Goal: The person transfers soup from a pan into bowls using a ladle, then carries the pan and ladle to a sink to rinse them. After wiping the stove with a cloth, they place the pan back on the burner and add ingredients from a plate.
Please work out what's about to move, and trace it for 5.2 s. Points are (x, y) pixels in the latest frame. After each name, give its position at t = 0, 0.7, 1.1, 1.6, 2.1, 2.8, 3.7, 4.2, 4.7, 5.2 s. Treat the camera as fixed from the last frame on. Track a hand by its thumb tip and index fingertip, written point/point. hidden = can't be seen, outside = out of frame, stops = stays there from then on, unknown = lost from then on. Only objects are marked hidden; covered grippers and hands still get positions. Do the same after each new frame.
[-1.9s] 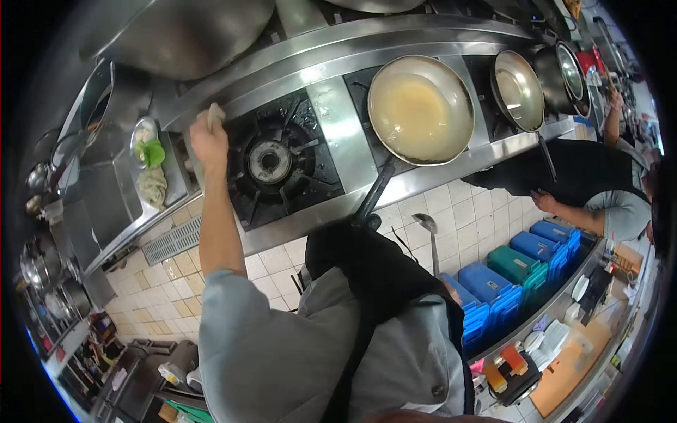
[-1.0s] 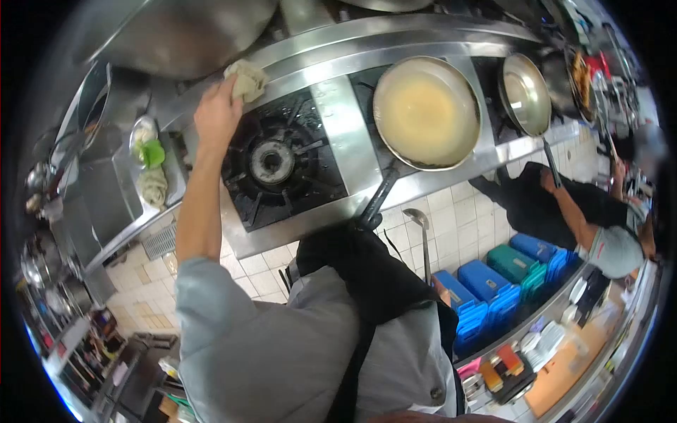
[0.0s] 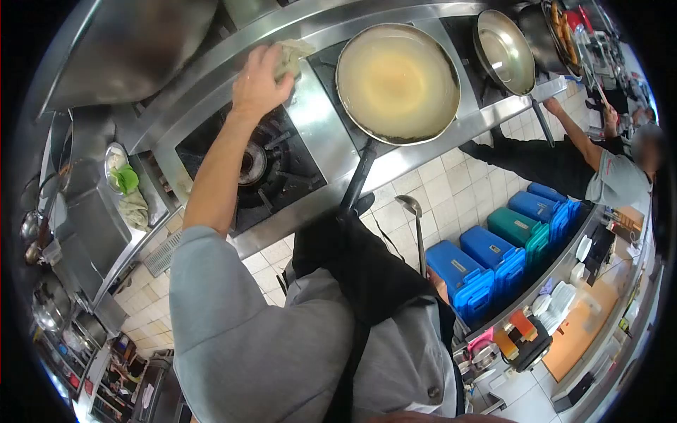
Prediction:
beige wiping cloth: (290, 58) (336, 137) (338, 205) (217, 215) (267, 74) (218, 218) (296, 68) (342, 172) (251, 206) (316, 309)
steel ladle with wooden handle: (420, 238) (423, 249) (427, 242) (411, 242) (418, 241) (404, 223) (426, 240) (481, 216) (488, 125) (465, 84)
left hand: (285, 65)/(280, 47) (335, 158)/(343, 136) (333, 220)/(345, 211) (213, 230)/(203, 211) (240, 90)/(254, 69) (231, 244)/(216, 227) (294, 80)/(294, 61) (316, 183)/(336, 173) (257, 225)/(245, 207) (313, 311)/(303, 305)
right hand: (419, 277)/(426, 263) (427, 279)/(435, 265) (433, 273)/(439, 258) (417, 271)/(421, 256) (424, 275)/(428, 264) (412, 257)/(412, 245) (418, 278)/(428, 265) (459, 257)/(476, 240) (489, 168)/(497, 145) (470, 120)/(475, 94)

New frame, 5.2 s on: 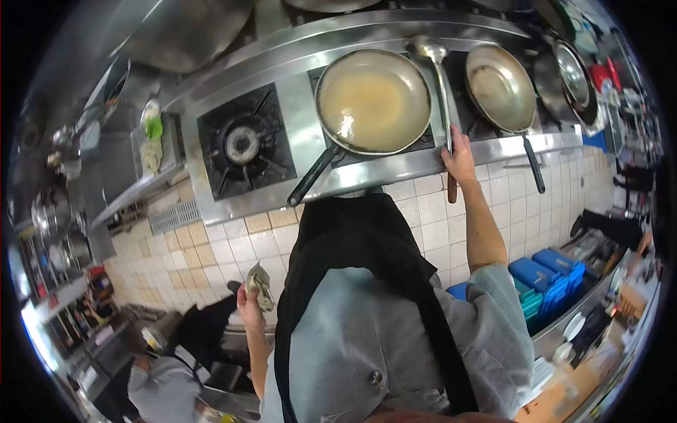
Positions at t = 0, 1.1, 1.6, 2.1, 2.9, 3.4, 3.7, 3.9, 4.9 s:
beige wiping cloth: (259, 287) (393, 194) (429, 215) (426, 207) (187, 247) (174, 211) (154, 188) (143, 194) (111, 171)
left hand: (255, 287)/(250, 279) (364, 210)/(363, 184) (317, 181)/(304, 173) (308, 195)/(287, 173) (166, 283)/(150, 269) (140, 236)/(141, 219) (97, 213)/(102, 184) (99, 211)/(104, 180) (88, 160)/(97, 163)
right hand: (445, 147)/(452, 122) (388, 205)/(367, 184) (431, 219)/(420, 202) (421, 213)/(409, 196) (169, 276)/(164, 266) (141, 237)/(147, 221) (122, 209)/(126, 210) (116, 199)/(119, 209) (94, 184)/(100, 182)

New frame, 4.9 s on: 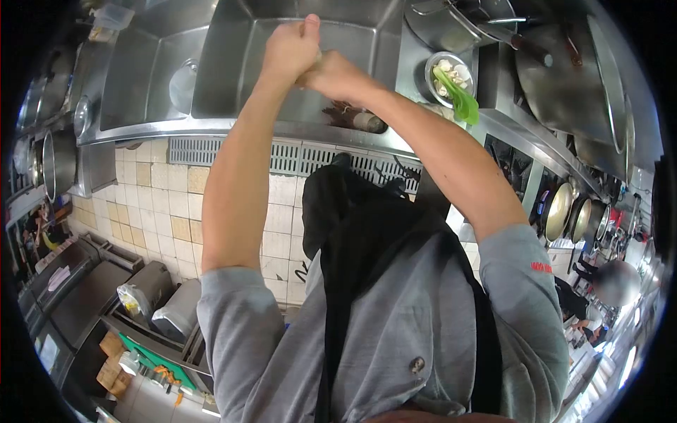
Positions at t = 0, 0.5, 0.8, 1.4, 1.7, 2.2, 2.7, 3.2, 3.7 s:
beige wiping cloth: (307, 72) (329, 75) (431, 122) (451, 143) (446, 148) (446, 148) hidden hidden hidden
small steel plate of greens and white ingredients: (450, 79) (450, 79) (450, 79) (450, 79) (451, 81) (441, 79) (533, 174) (562, 213) (563, 211)
left hand: (318, 15)/(312, 36) (335, 30)/(334, 39) (423, 103)/(424, 85) (439, 135)/(445, 124) (444, 83)/(432, 77) (431, 87)/(423, 73) (533, 180)/(532, 176) (563, 220)/(562, 216) (568, 217)/(574, 213)
right hand: (292, 76)/(302, 80) (332, 87)/(338, 81) (431, 135)/(442, 122) (454, 161)/(473, 150) (460, 193)/(477, 182) (456, 247)/(465, 241) (450, 282)/(456, 276) (441, 306)/(442, 301) (423, 309)/(424, 309)

